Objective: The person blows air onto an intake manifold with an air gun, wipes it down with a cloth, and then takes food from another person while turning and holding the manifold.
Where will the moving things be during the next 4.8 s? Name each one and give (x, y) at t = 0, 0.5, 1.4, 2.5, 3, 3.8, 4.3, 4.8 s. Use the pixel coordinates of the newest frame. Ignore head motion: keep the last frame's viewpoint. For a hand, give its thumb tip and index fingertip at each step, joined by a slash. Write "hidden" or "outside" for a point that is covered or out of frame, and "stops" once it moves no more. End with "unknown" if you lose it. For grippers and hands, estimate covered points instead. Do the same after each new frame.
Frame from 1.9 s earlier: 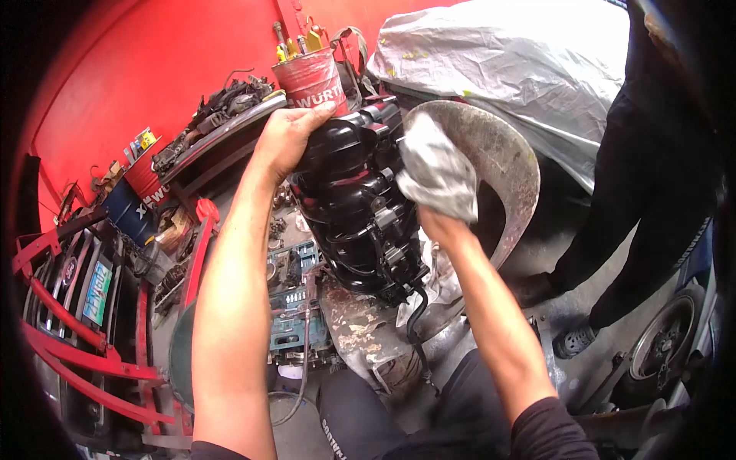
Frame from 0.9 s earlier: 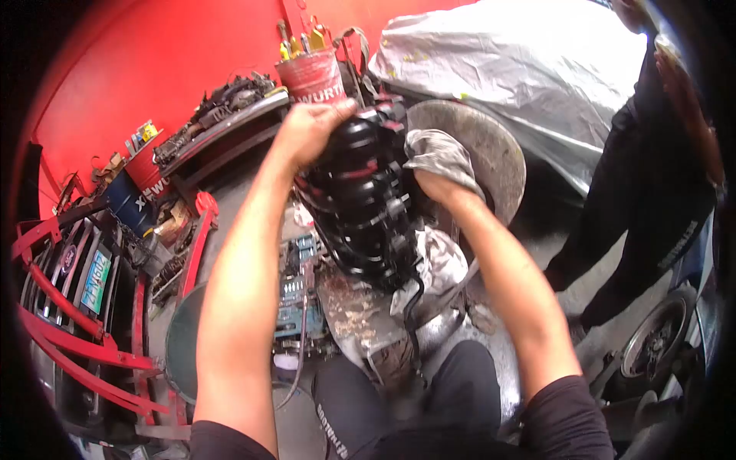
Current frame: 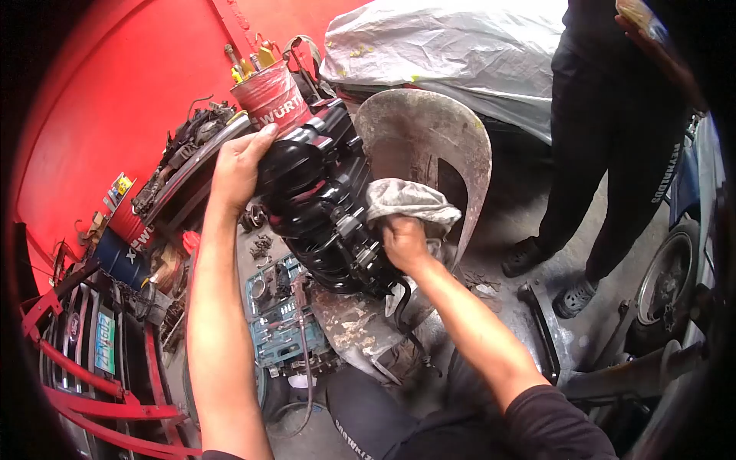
black intake manifold: (322, 205) (337, 206) (327, 205) hidden (320, 208) (335, 207) (345, 215) (349, 233)
dirty white cloth: (414, 207) (419, 214) (424, 255) stops
left hand: (270, 128)/(283, 142) (295, 119)/(302, 129) (298, 118)/(302, 133) unknown
right hand: (393, 227)/(382, 221) (396, 226)/(390, 220) (499, 325)/(510, 304) unknown

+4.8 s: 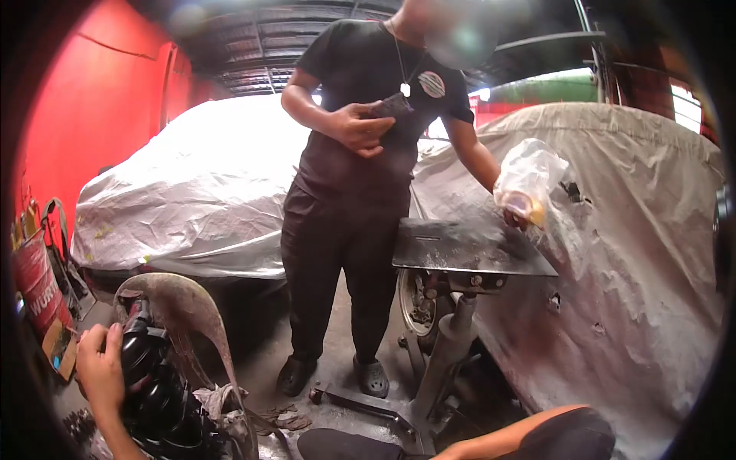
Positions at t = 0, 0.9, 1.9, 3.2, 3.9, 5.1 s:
black intake manifold: (163, 401) (181, 422) (161, 386) (159, 394) (166, 399) (160, 399)

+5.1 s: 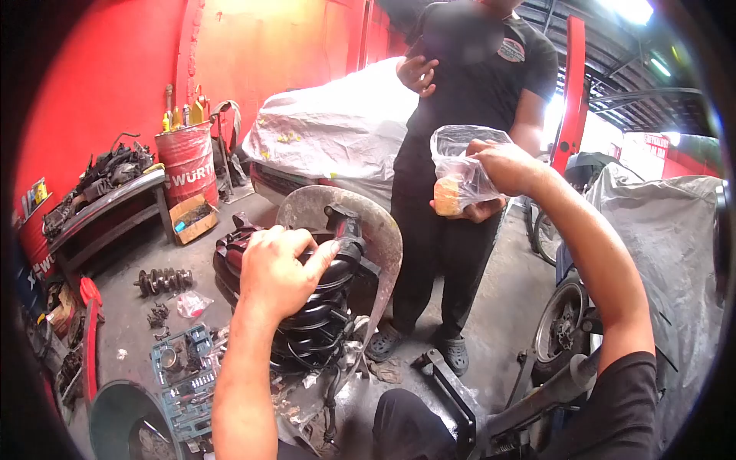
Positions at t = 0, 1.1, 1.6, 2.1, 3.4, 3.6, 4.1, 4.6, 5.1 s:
black intake manifold: (308, 301) (323, 300) (326, 304) (322, 298) (322, 293) (317, 297) (305, 298) (297, 294) (296, 288)
purple pastry slice: hidden hidden hidden (475, 205) (532, 168) (551, 177) (474, 350) (453, 420) (416, 407)
left hand: (334, 250)/(312, 254) (343, 256)/(321, 258) (346, 259)/(323, 261) (339, 254)/(319, 256) (335, 253)/(313, 257) (333, 251)/(309, 257) (321, 242)/(301, 248) (303, 228)/(281, 243) (291, 219)/(281, 230)
right hand: (484, 176)/(472, 166) (478, 200)/(473, 176) (464, 190)/(468, 163) (470, 210)/(478, 191) (548, 159)/(534, 162) (574, 179)/(550, 171) (515, 329)/(451, 300) (500, 425)/(426, 422) (445, 392)/(388, 387)

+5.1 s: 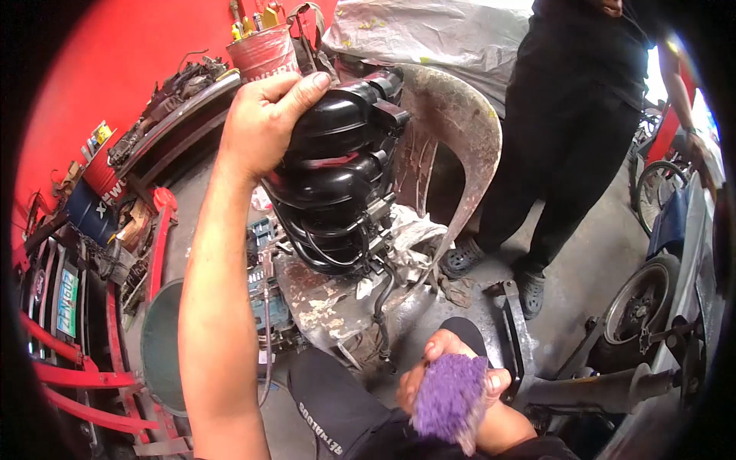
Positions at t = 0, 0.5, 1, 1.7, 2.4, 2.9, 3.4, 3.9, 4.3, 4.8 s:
black intake manifold: (333, 178) (352, 172) (367, 168) (333, 172) (328, 174) (322, 172) (333, 172) (330, 174) (322, 178) (309, 182)
purple pastry slice: (451, 398) (506, 309) (523, 295) (449, 305) (388, 394) (372, 417) stops
left hand: (326, 80)/(318, 99) (314, 76)/(305, 101) (319, 74)/(303, 106) (318, 76)/(312, 97) (306, 65)/(304, 75) (302, 64)/(288, 86) (298, 64)/(291, 71) (293, 64)/(285, 71) (298, 62)/(292, 82) (303, 54)/(308, 73)
right hand: (501, 381)/(430, 349) (535, 322)/(508, 291) (506, 324)/(554, 270) (473, 316)/(462, 291) (405, 395)/(399, 383) (388, 409)/(370, 404) (394, 406)/(376, 403) (390, 406)/(373, 404) stops

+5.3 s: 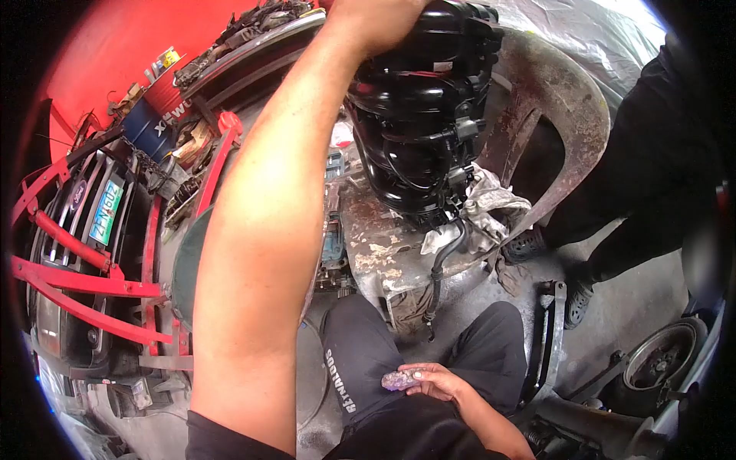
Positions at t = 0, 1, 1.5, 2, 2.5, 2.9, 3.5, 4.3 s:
black intake manifold: (419, 115) (426, 102) (422, 100) (442, 104) (424, 100) (427, 101) stops
left hand: outside outside outside/(422, 2) outside outside outside stops

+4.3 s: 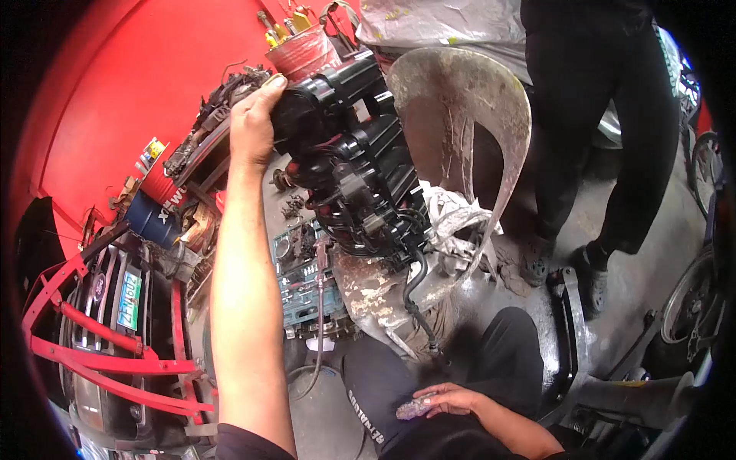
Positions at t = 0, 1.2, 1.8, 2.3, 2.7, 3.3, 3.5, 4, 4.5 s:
black intake manifold: (351, 161) (360, 194) (352, 192) (345, 171) (343, 171) (336, 174) (337, 176) (331, 172) (315, 186)
purple pastry slice: (414, 408) (463, 338) (464, 335) (426, 398) (418, 400) (417, 400) (417, 400) (416, 402) (413, 404)
left hand: (277, 83)/(288, 81) (278, 82)/(295, 84) (279, 83)/(294, 77) (278, 82)/(288, 81) (279, 81)/(287, 85) (273, 86)/(281, 86) (273, 87)/(281, 86) (239, 107)/(264, 105) (209, 141)/(229, 129)
right hand: (425, 400)/(414, 397) (492, 336)/(447, 318) (491, 334)/(446, 319) (438, 389)/(421, 389) (430, 391)/(416, 390) (427, 391)/(416, 391) stops

